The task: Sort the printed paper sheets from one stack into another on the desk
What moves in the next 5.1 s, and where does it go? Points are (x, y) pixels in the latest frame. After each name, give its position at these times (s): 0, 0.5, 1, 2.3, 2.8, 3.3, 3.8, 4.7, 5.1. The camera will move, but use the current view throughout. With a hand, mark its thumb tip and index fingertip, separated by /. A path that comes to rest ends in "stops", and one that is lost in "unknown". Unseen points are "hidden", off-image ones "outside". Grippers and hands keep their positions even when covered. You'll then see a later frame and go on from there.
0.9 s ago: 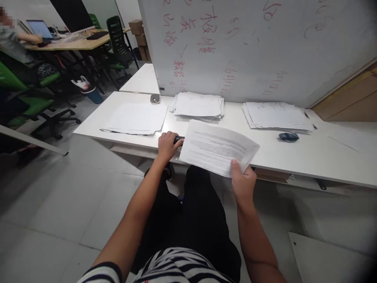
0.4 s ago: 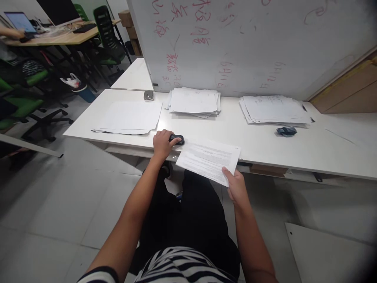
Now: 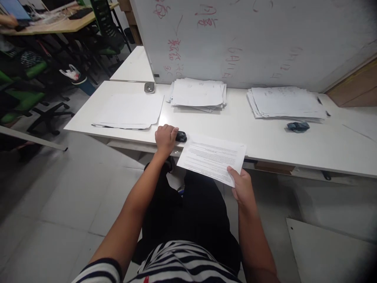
printed text sheets: (212, 159) (203, 161) (199, 162) (192, 93) (200, 91) stops
white paper sheets with handwriting: (286, 102) (286, 102) (286, 102) (286, 102) (286, 102) (285, 99) (279, 96) (280, 85) (245, 165)
left hand: (177, 128)/(175, 133) (174, 128)/(175, 134) (176, 131)/(177, 133) (174, 131)/(175, 135) (171, 130)/(174, 134) (172, 130)/(174, 134) (172, 130)/(175, 134) (172, 130)/(175, 134) (214, 169)/(210, 150)
right hand: (228, 166)/(226, 162) (220, 168)/(217, 164) (215, 167)/(214, 164) (202, 83)/(201, 84) (254, 106)/(263, 106) (263, 106)/(263, 110) (275, 106)/(275, 102) (272, 108)/(279, 100) (271, 182)/(270, 176)

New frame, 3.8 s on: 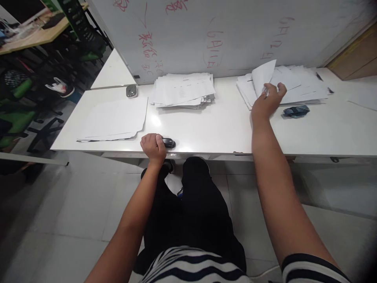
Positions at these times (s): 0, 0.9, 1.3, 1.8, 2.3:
white paper sheets with handwriting: (271, 80) (266, 71) (239, 171) (198, 168) (198, 173)
black stapler: (165, 142) (166, 145) (157, 148) stops
left hand: (157, 137)/(162, 140) (158, 137)/(162, 140) (202, 178)/(197, 156) (192, 175)/(192, 168) (187, 170)/(185, 164)
right hand: (267, 93)/(267, 88) (259, 100)/(267, 89) (268, 184)/(266, 176) (204, 206)/(200, 195) (220, 165)/(213, 161)

